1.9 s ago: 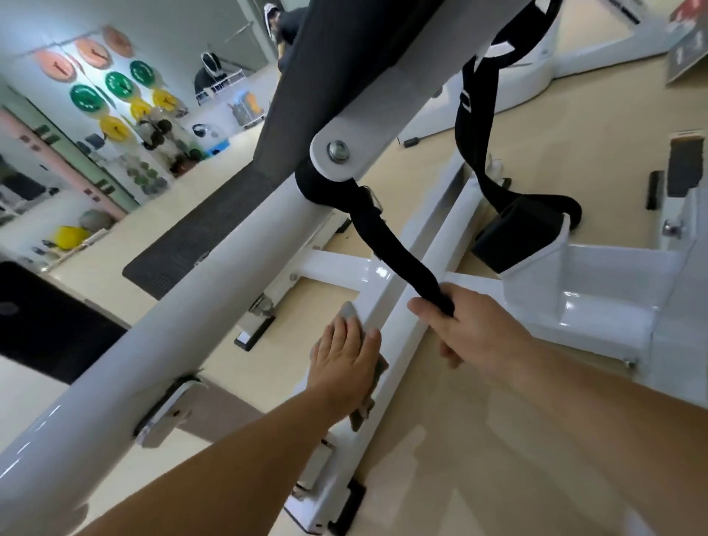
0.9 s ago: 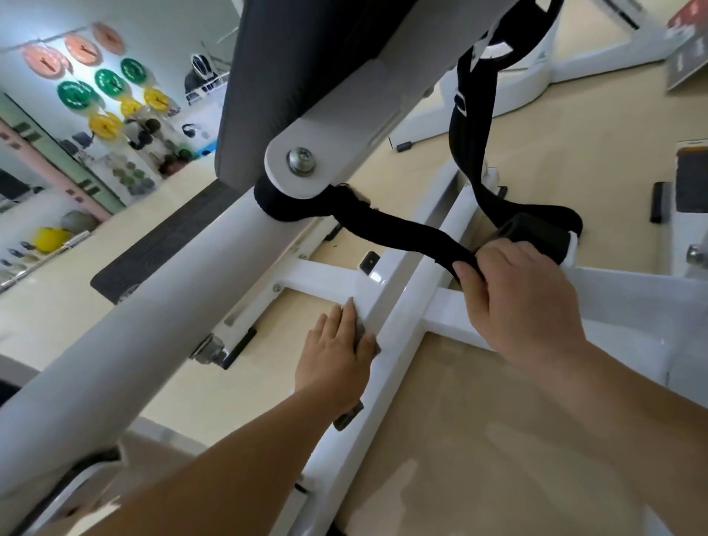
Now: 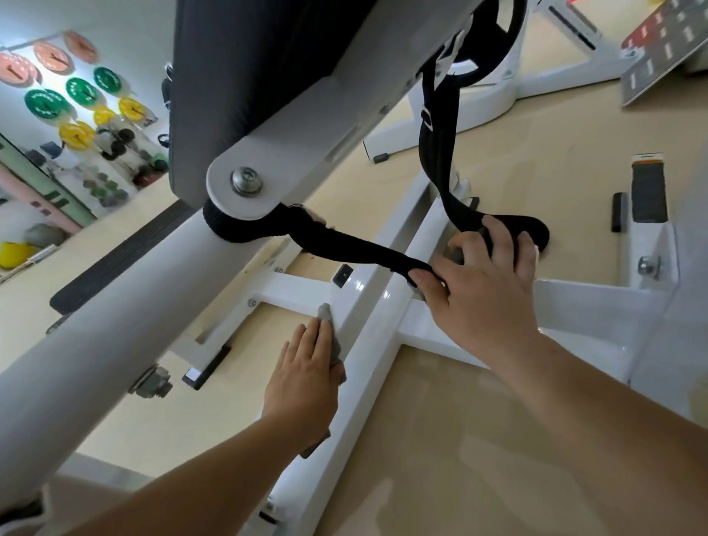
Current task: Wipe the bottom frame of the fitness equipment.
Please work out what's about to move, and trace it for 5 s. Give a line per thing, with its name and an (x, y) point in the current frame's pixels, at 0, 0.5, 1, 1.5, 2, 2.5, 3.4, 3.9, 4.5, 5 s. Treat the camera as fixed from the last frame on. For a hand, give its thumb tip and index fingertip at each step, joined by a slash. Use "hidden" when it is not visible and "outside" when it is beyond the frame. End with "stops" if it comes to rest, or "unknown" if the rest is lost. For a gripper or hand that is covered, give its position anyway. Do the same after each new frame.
grey cleaning cloth: (330, 356) (349, 325) (356, 322) (334, 412) (333, 467) (350, 426) (386, 362) (357, 408) (381, 372) (361, 394)
black strap with metal buckle tongue: (356, 250) (347, 251) (350, 250) (341, 298) (357, 261) (355, 250) (351, 246) (351, 253) stops
left hand: (337, 354)/(321, 311) (359, 316)/(344, 281) (364, 309)/(359, 268) (332, 497)/(336, 422) (348, 442)/(315, 402) (361, 409)/(336, 370) (387, 360)/(369, 318) (349, 426)/(337, 372) (386, 358)/(360, 326) (360, 409)/(349, 362)
right hand: (423, 267)/(438, 278) (422, 271)/(430, 282) (419, 270)/(430, 284) (396, 359)/(411, 388) (439, 316)/(464, 329) (433, 290)/(438, 307) (434, 278)/(454, 302) (427, 284)/(433, 304) (427, 285)/(434, 301) (422, 290)/(432, 315)

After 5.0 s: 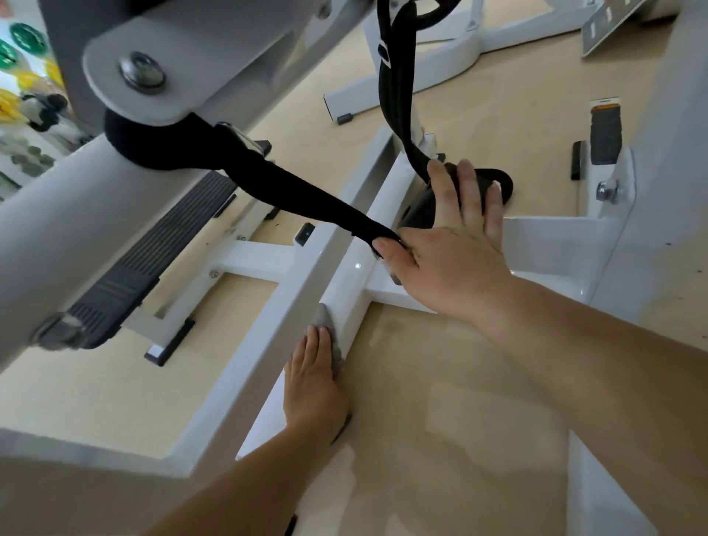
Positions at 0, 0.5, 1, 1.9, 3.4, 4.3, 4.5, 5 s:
grey cleaning cloth: (330, 351) (321, 418) (404, 506) (474, 306) (398, 268) (379, 291) (405, 299) (418, 298)
black strap with metal buckle tongue: (301, 199) (303, 234) (294, 244) (276, 242) stops
left hand: (330, 366)/(316, 321) (309, 496)/(317, 427) (390, 447)/(390, 451) (452, 265)/(450, 267) (424, 284)/(427, 263) (398, 273)/(383, 278) (422, 285)/(409, 284) (437, 292)/(401, 285)
right hand: (382, 231)/(395, 260) (361, 303)/(394, 354) (374, 323)/(397, 364) (504, 274)/(491, 260) (467, 215)/(463, 172) (496, 228)/(498, 185) (497, 230)/(497, 185) (503, 239)/(497, 190)

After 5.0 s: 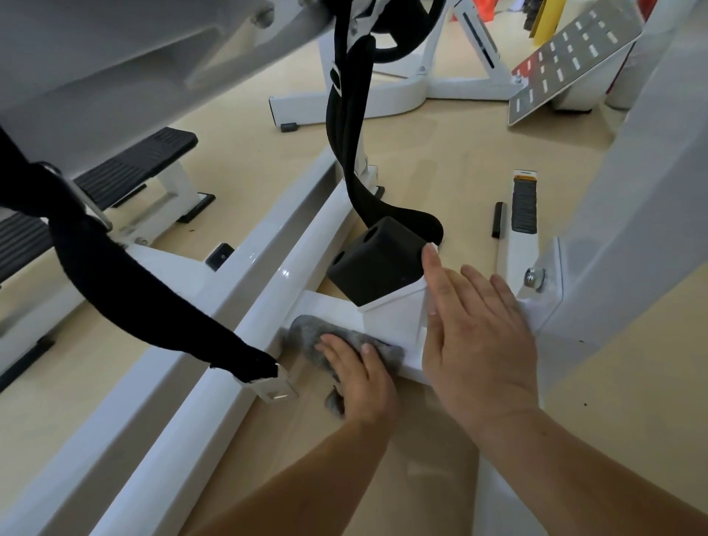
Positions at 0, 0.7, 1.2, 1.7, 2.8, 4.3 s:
grey cleaning cloth: (341, 346) (353, 364) (395, 327) (419, 336) (505, 383) outside
left hand: (362, 342)/(324, 329) (403, 360)/(366, 345) (430, 300)/(369, 312) (387, 277)/(368, 298) (483, 320)/(495, 325) outside
right hand: (436, 311)/(434, 254) (496, 403)/(479, 338) (571, 390)/(613, 297) (568, 388)/(600, 301) (657, 399)/(632, 345) outside

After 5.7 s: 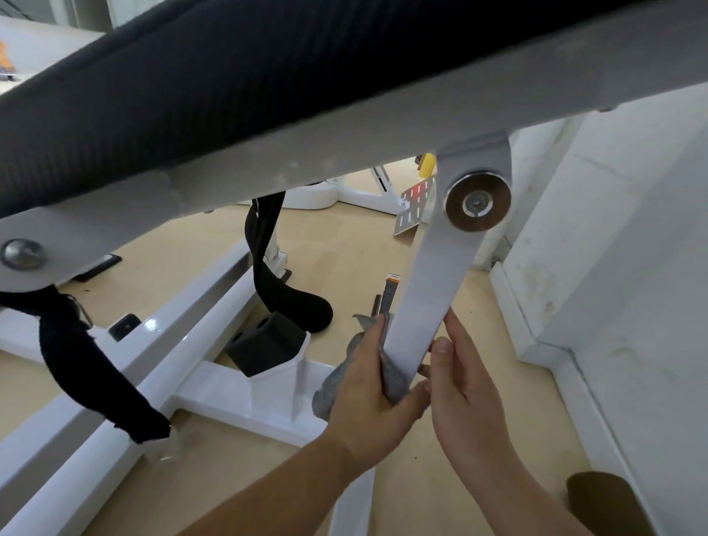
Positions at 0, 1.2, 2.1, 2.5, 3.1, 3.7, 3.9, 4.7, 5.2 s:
grey cleaning cloth: (356, 370) (400, 486) (427, 331) (428, 325) (449, 286) (414, 343) (405, 343) (383, 387) (369, 433)
left hand: (430, 378)/(397, 319) (412, 415)/(428, 381) (401, 340)/(379, 295) (411, 305)/(399, 301) (365, 354)/(357, 339) (357, 412)/(353, 392) (339, 419)/(335, 396) (336, 471)/(331, 442) (321, 485)/(320, 456)
right hand: (439, 339)/(444, 296) (422, 414)/(403, 412) (423, 344)/(450, 306) (446, 330)/(441, 323) (417, 331)/(436, 280) (388, 388)/(404, 341) (385, 387)/(400, 337) (391, 435)/(386, 385) (353, 463)/(366, 430)

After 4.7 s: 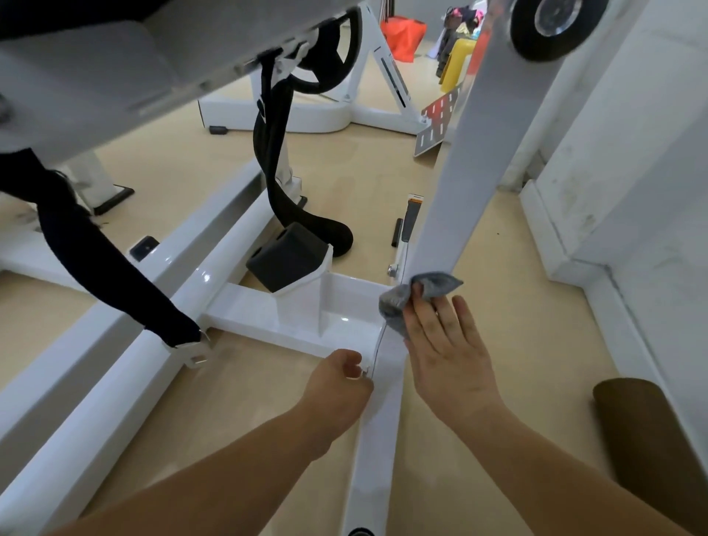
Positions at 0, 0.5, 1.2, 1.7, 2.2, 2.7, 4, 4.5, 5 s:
grey cleaning cloth: (412, 296) (397, 342) (429, 444) (484, 261) (458, 253) (472, 246) (424, 294) (409, 328) (394, 355)
left hand: (366, 375)/(359, 351) (352, 387)/(349, 364) (357, 372)/(360, 356) (452, 227)/(462, 160) (452, 220)/(489, 146) (447, 217)/(442, 186) (405, 278)/(390, 265) (409, 311)/(397, 282) (394, 323)/(373, 295)
right hand: (419, 342)/(416, 292) (381, 369)/(394, 339) (395, 382)/(417, 411) (514, 222)/(506, 200) (506, 168)/(467, 183) (520, 194)/(503, 173) (472, 264)/(444, 250) (439, 302)/(418, 292) (437, 306)/(410, 327)

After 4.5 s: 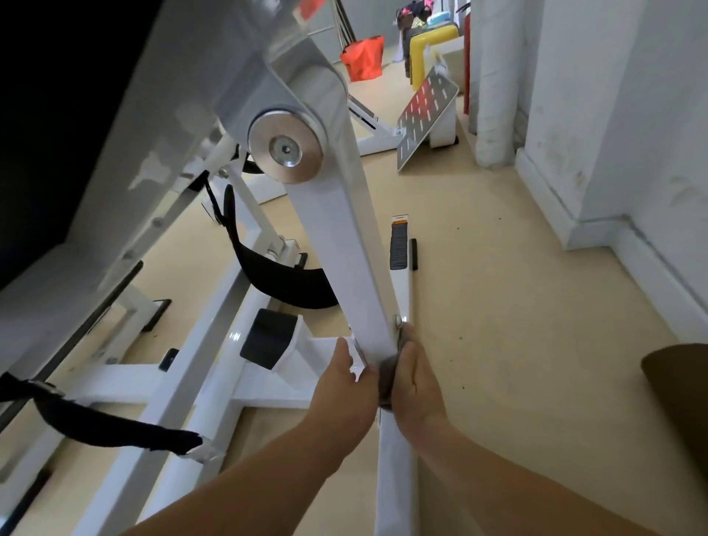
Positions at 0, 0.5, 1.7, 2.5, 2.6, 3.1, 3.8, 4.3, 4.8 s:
grey cleaning cloth: (391, 370) (394, 396) (385, 374) (391, 464) (393, 484) (395, 492) outside (459, 444) (408, 358)
left hand: (370, 363)/(358, 335) (365, 376)/(347, 350) (358, 360)/(345, 345) (374, 491)/(361, 456) (373, 516)/(356, 470) outside/(344, 481) (349, 519)/(349, 469) (393, 404)/(390, 390) (357, 385)/(363, 404)
right hand: (408, 339)/(394, 330) (415, 338)/(408, 359) (408, 318)/(382, 332) (378, 498)/(369, 454) (392, 535)/(375, 485) outside/(372, 510) outside (471, 382)/(448, 383) (429, 303)/(409, 305)

